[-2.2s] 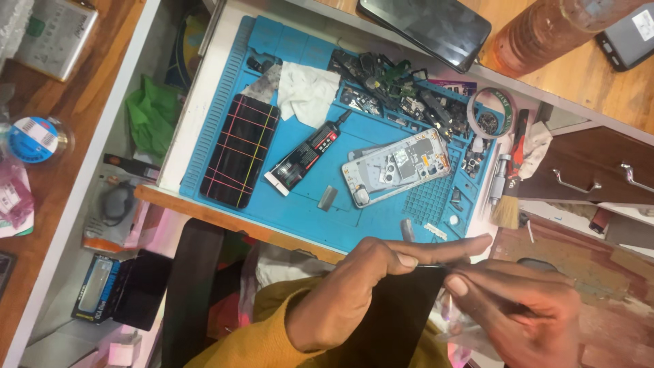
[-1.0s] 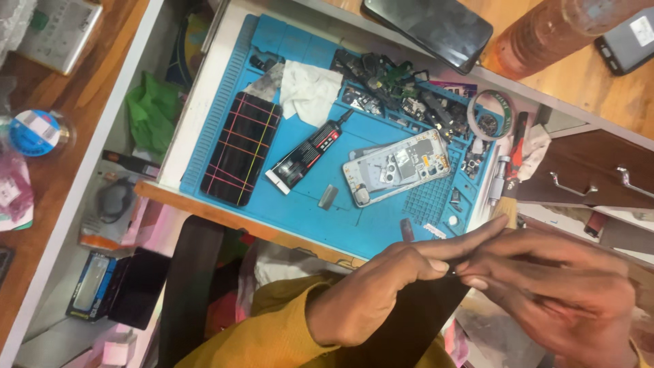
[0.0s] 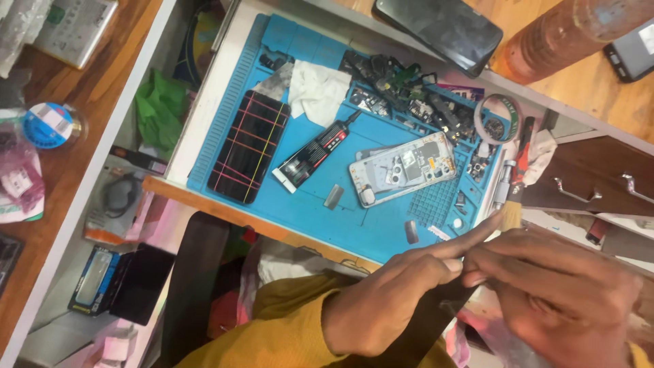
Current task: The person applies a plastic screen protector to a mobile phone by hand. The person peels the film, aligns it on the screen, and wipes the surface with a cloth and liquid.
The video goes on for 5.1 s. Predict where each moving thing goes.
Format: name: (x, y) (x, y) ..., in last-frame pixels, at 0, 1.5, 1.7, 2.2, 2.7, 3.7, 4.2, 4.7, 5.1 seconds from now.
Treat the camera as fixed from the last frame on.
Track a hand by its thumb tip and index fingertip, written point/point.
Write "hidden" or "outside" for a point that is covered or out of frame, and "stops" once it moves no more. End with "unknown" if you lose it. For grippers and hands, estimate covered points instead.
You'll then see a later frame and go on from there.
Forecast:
black-screened smartphone: (424, 325) (398, 314) (391, 308) (396, 307) (405, 315) (416, 321) (413, 321) (400, 303) (406, 310)
clear plastic film: (493, 329) (464, 318) (445, 320) (458, 325) (473, 325) hidden hidden (471, 227) (483, 226)
left hand: (434, 266)/(480, 242) (405, 253)/(468, 215) (389, 242)/(459, 212) (397, 247)/(467, 226) (412, 256)/(484, 233) (436, 245)/(494, 211) (437, 248)/(482, 216) (368, 219)/(390, 229) (417, 244)/(397, 243)
right hand: (499, 260)/(476, 250) (449, 269)/(450, 260) (445, 270)/(441, 274) (455, 278)/(449, 290) (467, 291)/(462, 276) (480, 277)/(470, 258) (456, 269)/(454, 249) (465, 309)/(423, 245) (478, 337)/(384, 285)

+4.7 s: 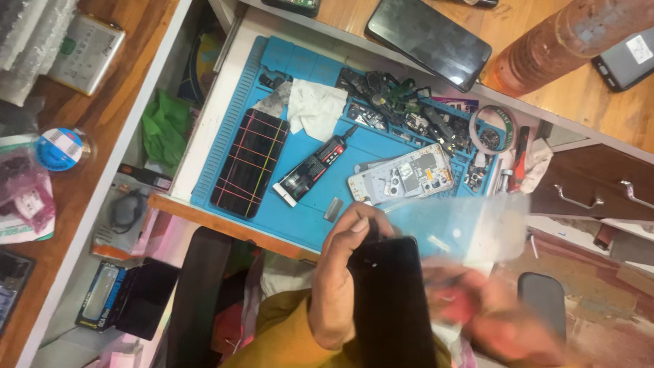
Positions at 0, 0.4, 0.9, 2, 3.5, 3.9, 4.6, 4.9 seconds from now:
black-screened smartphone: (391, 306) (399, 314) (399, 319) (402, 330) (405, 314) (406, 319) (402, 317) (409, 314)
clear plastic film: (457, 229) (467, 228) (504, 278) (492, 299) (488, 301) (492, 312) (471, 329) (486, 307)
left hand: (358, 226)/(381, 234) (404, 248)/(387, 247) (401, 258)/(391, 255) (411, 279)/(402, 269) (429, 252)/(412, 234) (427, 261)/(417, 260) (416, 259)/(416, 249) (424, 252)/(420, 242)
right hand: (458, 311)/(418, 250) (469, 338)/(382, 291) (433, 279)/(426, 281) (442, 302)/(449, 332) (440, 288)/(448, 314) (445, 302)/(435, 308) (431, 320)/(437, 334) (446, 328)/(445, 329)

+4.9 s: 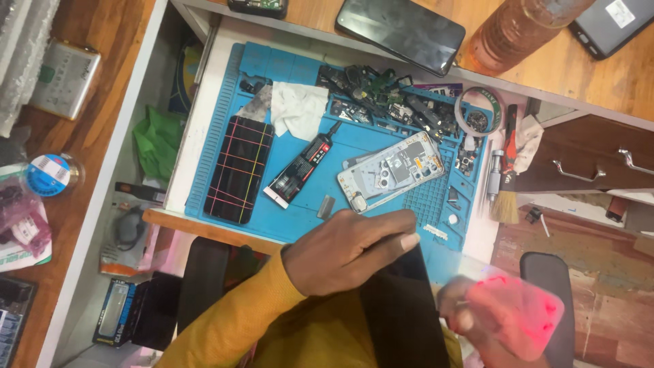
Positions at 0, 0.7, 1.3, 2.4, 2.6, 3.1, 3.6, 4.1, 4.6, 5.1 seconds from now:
black-screened smartphone: (402, 307) (416, 312) (400, 315) (395, 313) (397, 315) (400, 309) (412, 314) (408, 309) (417, 314) (404, 312)
clear plastic film: (490, 296) (507, 309) (457, 316) (463, 332) (465, 336) (471, 333) (523, 315) (517, 311) (558, 291) (524, 280)
left hand: (413, 244)/(411, 234) (431, 249)/(437, 244) (421, 248)/(432, 254) (422, 245)/(431, 266) (422, 245)/(427, 267) (422, 240)/(433, 256) (421, 259)/(422, 216) (404, 219)/(464, 251) (417, 229)/(487, 244) (423, 209)/(486, 219)
right hand: (450, 320)/(450, 321) (451, 272)/(435, 272) (430, 290)/(435, 300) (435, 322)/(459, 336) (433, 330)/(459, 343) (443, 319)/(445, 326) (472, 287)/(466, 303) (466, 272)/(464, 300) (486, 265)/(479, 252) (462, 259)/(472, 253)

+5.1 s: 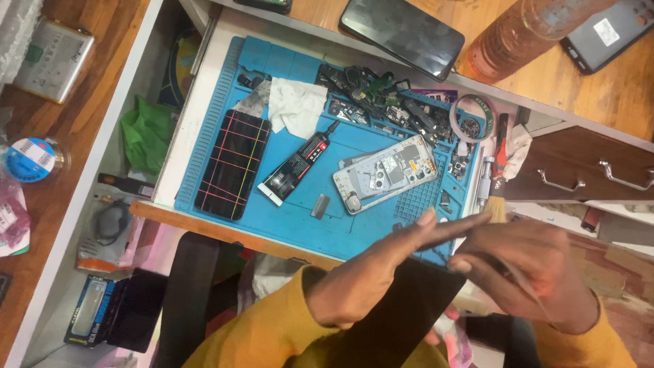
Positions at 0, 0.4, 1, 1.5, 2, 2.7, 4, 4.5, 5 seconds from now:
clear plastic film: (516, 281) (494, 312) (516, 293) (486, 310) (520, 253) (467, 280) (502, 287) (506, 287) (494, 284)
left hand: (425, 211)/(482, 222) (436, 228)/(482, 216) (417, 223)/(476, 215) (429, 238)/(477, 207) (407, 237)/(461, 210) (412, 240)/(445, 201) (390, 232)/(449, 225) (398, 237)/(450, 223) (392, 249)/(434, 226)
right hand: (456, 261)/(466, 255) (452, 284)/(456, 263) (451, 281)/(450, 264) (449, 275)/(444, 258) (439, 253)/(437, 250) (444, 263)/(433, 235) (436, 252)/(438, 243) (441, 262)/(438, 244) (444, 259)/(435, 235)

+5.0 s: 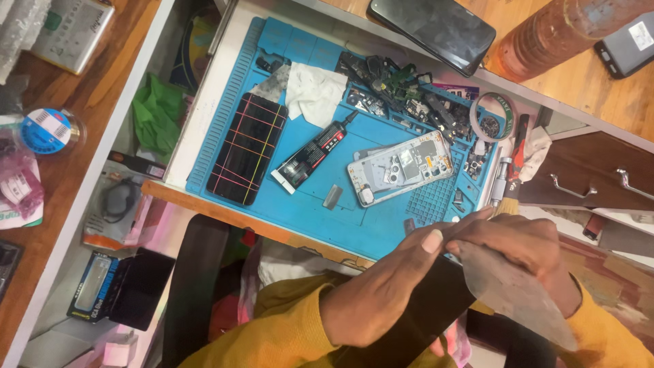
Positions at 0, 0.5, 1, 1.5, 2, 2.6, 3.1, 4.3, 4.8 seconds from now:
black-screened smartphone: (421, 312) (415, 284) (380, 285) (393, 266) (406, 249) (410, 260) (403, 253) (431, 268) (416, 246)
clear plastic film: (514, 293) (422, 181) (355, 191) (360, 185) (362, 190) (358, 199) (352, 194) (433, 226) (449, 175)
left hand: (416, 251)/(458, 230) (453, 317)/(398, 202) (361, 290)/(416, 166) (383, 292)/(419, 156) (419, 307)/(402, 160) (435, 333)/(416, 161) (443, 315)/(399, 161) (475, 302)/(432, 167) (456, 263)/(409, 152)
right hand: (462, 263)/(455, 238) (464, 249)/(433, 236) (424, 239)/(435, 217) (411, 243)/(420, 223) (420, 249)/(422, 224) (414, 258)/(423, 236) (413, 258)/(411, 242) (451, 256)/(408, 223) (444, 244)/(406, 200)

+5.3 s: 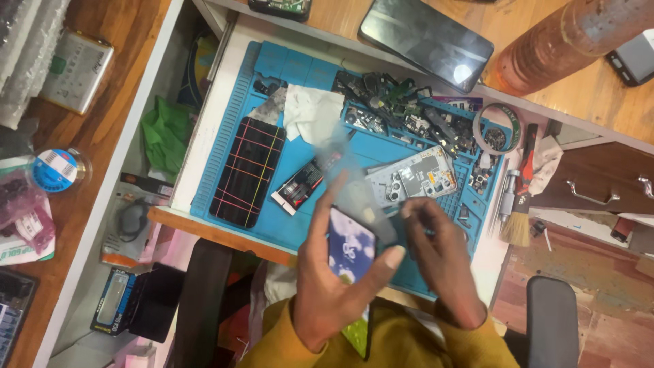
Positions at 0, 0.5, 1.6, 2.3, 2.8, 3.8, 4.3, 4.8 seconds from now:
black-screened smartphone: (352, 276) (350, 291) (386, 319) (393, 325) (391, 327) (391, 327) (395, 330) (406, 326)
clear plastic film: (353, 184) (357, 180) (422, 197) (428, 200) (422, 202) (438, 219) (444, 216) (468, 210)
plastic bottle of orange liquid: (565, 43) (565, 43) (560, 221) (545, 237) (532, 233) (572, 164) (604, 69) (603, 72)
left hand: (394, 256)/(348, 179) (400, 270)/(370, 225) (368, 269)/(415, 240) (372, 263)/(433, 249) (374, 266)/(433, 248) (377, 264)/(432, 255) (374, 269)/(438, 261) (389, 276)/(428, 248)
right hand: (406, 214)/(400, 212) (444, 181)/(451, 177) (519, 195)/(549, 175) (512, 212)/(524, 206) (505, 205)/(514, 193) (570, 142)/(599, 101) (593, 40)/(641, 16) (465, 255)/(461, 238)

